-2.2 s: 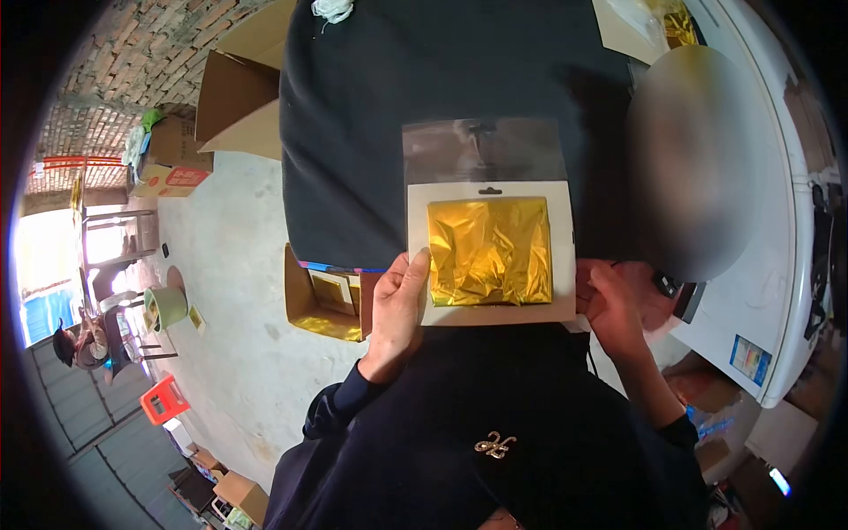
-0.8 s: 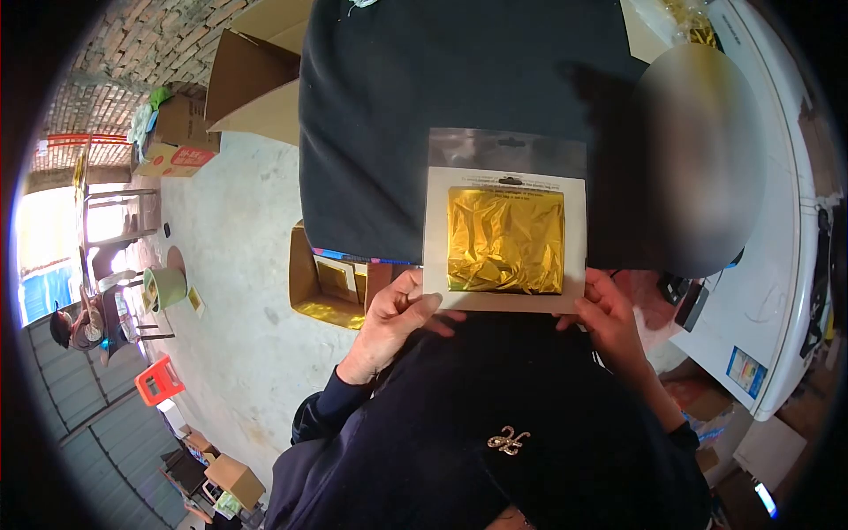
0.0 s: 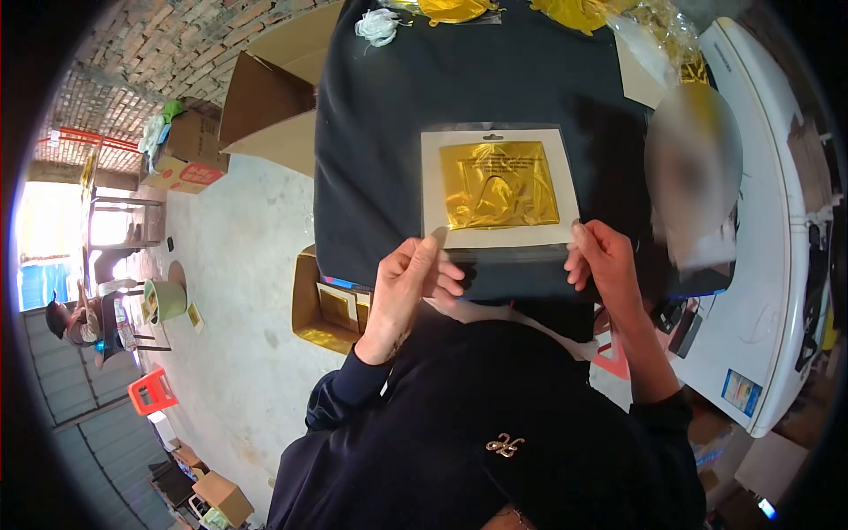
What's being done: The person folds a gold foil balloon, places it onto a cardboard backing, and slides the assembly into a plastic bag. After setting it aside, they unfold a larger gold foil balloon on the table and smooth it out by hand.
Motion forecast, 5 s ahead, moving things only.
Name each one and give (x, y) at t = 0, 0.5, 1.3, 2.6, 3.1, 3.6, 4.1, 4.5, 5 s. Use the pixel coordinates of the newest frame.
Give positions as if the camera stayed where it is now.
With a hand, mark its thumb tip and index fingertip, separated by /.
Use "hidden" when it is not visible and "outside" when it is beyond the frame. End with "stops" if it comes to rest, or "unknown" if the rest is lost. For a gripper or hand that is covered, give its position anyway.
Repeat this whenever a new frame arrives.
gold foil balloon on card in clear bag: (498, 187) (494, 180) (500, 179) stops
left hand: (428, 236)/(441, 259) (436, 237)/(445, 251) (500, 250)/(506, 217) (511, 245)/(516, 214) (513, 238)/(519, 214) (505, 238)/(520, 210) (510, 230)/(528, 197) stops
right hand: (575, 227)/(571, 249) (569, 230)/(566, 224) (509, 285)/(512, 255) (510, 282)/(507, 256) (511, 284)/(505, 256) (511, 284)/(505, 256) (539, 276)/(538, 256) (693, 21)/(689, 17) (640, 32)/(648, 40)

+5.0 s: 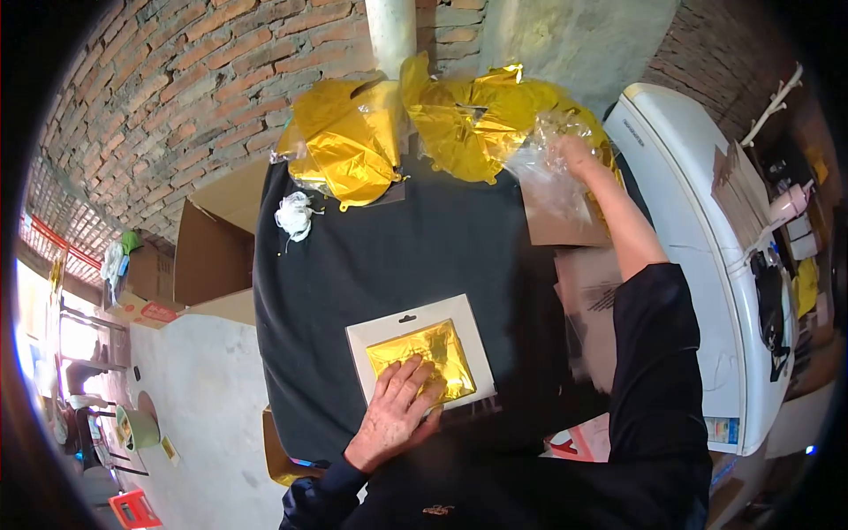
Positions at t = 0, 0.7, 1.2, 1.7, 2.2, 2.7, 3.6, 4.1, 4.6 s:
thin clear adhesive liner strip: hidden hidden (487, 422) (483, 395) (475, 390) (474, 388) (470, 382) (470, 380) hidden
left hand: (434, 410)/(441, 386) (438, 406)/(442, 388) (437, 408)/(441, 390) (438, 407)/(449, 390) (446, 415)/(451, 382) (450, 418)/(457, 385) stops
right hand: (545, 149)/(555, 152) (601, 177)/(599, 170) (500, 443)/(497, 439) (492, 422)/(486, 414) (487, 421)/(482, 417) (481, 420)/(479, 414) (482, 417)/(481, 394) (482, 406)/(481, 392) (478, 404)/(489, 404)

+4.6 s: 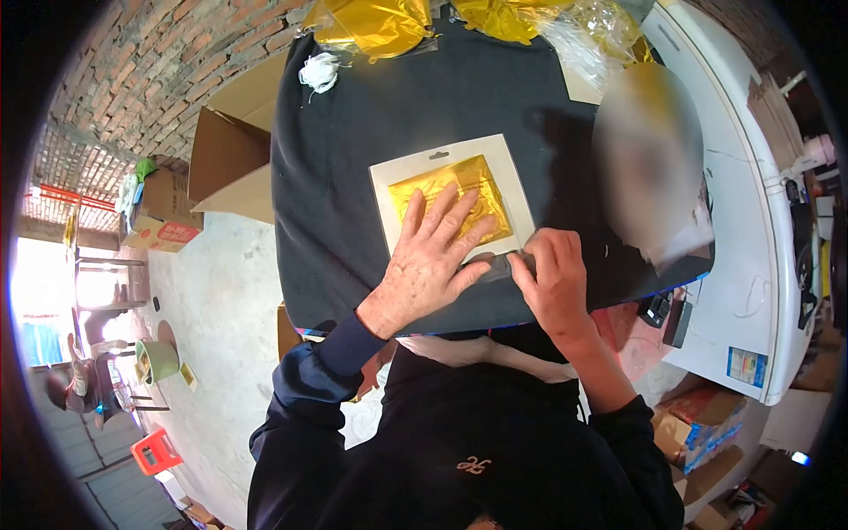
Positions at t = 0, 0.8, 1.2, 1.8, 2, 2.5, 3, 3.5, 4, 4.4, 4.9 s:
gold foil balloon on card in clear bag: (450, 207) (451, 221) (457, 233) (459, 232) (460, 231) (459, 231) (464, 233) stops
thin clear adhesive liner strip: hidden hidden hidden hidden hidden hidden (535, 241) (528, 224) (525, 221) (525, 218) hidden
left hand: (491, 267)/(491, 221) (495, 253)/(484, 201) (502, 259)/(484, 207) (513, 277)/(489, 213) (512, 275)/(490, 212) (512, 275)/(492, 215) (504, 279)/(500, 230) (501, 275)/(499, 238) (483, 246)/(478, 202) stops
right hand: (517, 257)/(531, 252) (520, 260)/(536, 253) (531, 275)/(544, 266) (529, 267)/(537, 256) (532, 262)/(540, 260) (531, 263)/(543, 268) (542, 270)/(550, 271) (533, 267)/(539, 241) (537, 261)/(540, 237) stops

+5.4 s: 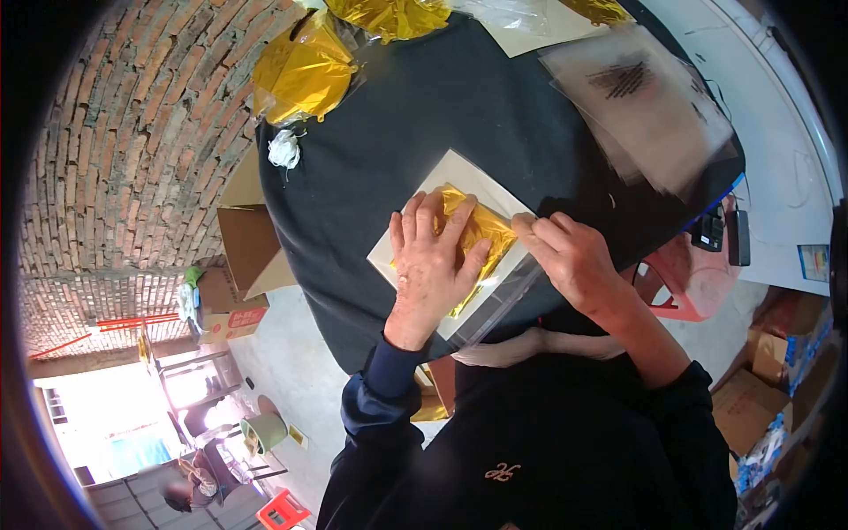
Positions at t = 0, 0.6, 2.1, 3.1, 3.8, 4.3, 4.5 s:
left hand: (486, 245)/(472, 202) (491, 240)/(473, 200) (488, 241)/(481, 199) (501, 255)/(509, 215) (446, 319)/(423, 284) (453, 313)/(430, 281) (451, 305)/(430, 280)
right hand: (535, 250)/(520, 221) (530, 256)/(515, 228) (526, 233)/(520, 230) (524, 278)/(516, 254) (524, 274)/(513, 254) stops

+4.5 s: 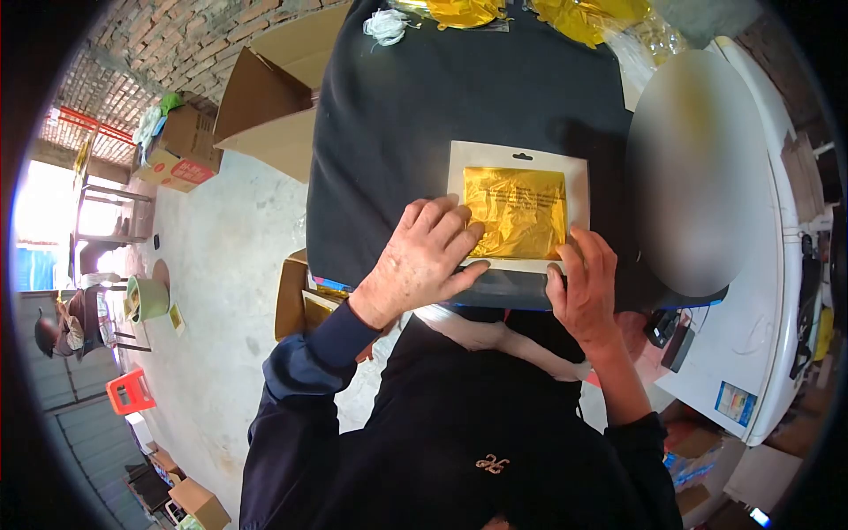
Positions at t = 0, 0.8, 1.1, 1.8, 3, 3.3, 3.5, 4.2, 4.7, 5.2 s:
gold foil balloon on card in clear bag: (517, 212) (518, 210) (517, 208) (519, 208) (514, 208) (517, 207) (517, 194) (519, 164) stops
left hand: (483, 260)/(478, 226) (472, 248)/(481, 223) (473, 248)/(483, 221) (504, 272)/(535, 226) (550, 244)/(567, 202) (550, 246)/(565, 201) (550, 229)/(567, 186) (551, 195)/(568, 156) stops
right hand: (554, 270)/(563, 245) (498, 302)/(498, 276) (497, 300)/(498, 274) (498, 303)/(500, 278) (539, 301)/(555, 260) (561, 316)/(571, 291) (590, 289)/(599, 268) (609, 263)/(599, 243) (605, 276)/(599, 271) (589, 256)/(594, 250)

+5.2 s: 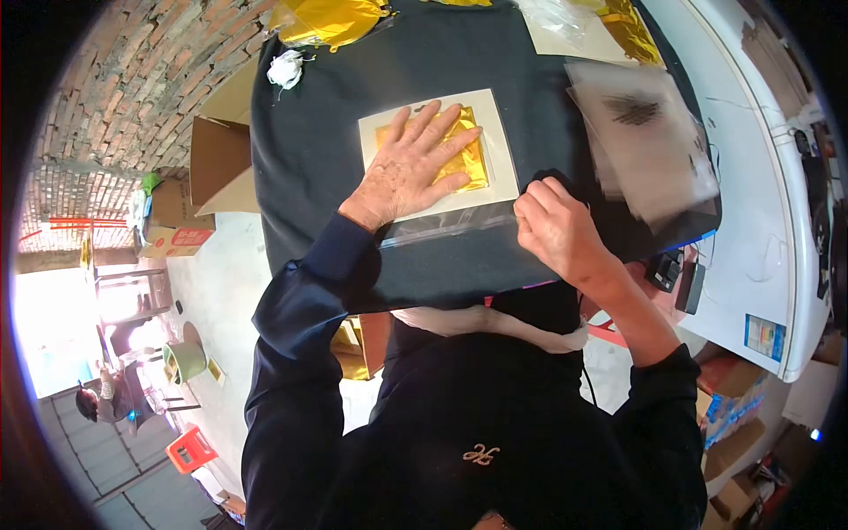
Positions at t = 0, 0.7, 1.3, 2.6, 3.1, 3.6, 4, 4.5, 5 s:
gold foil balloon on card in clear bag: (435, 152) (435, 152) (426, 160) (407, 226) (399, 223) (397, 221) (385, 228) (344, 238) (306, 233)
left hand: (469, 179)/(477, 132) (468, 175)/(472, 120) (407, 264)/(401, 218) (378, 288)/(373, 283) (379, 287)/(368, 287) (373, 285)/(359, 284) (363, 293)/(344, 293) (325, 302)/(310, 307) (278, 294)/(278, 284)
right hand: (527, 226)/(526, 219) (490, 409)/(492, 404) (547, 298)/(547, 266) (493, 256)/(509, 254) (491, 241)/(507, 245) (498, 242)/(501, 231) (492, 239)/(488, 230) (438, 237)/(435, 238) (376, 221)/(378, 222)

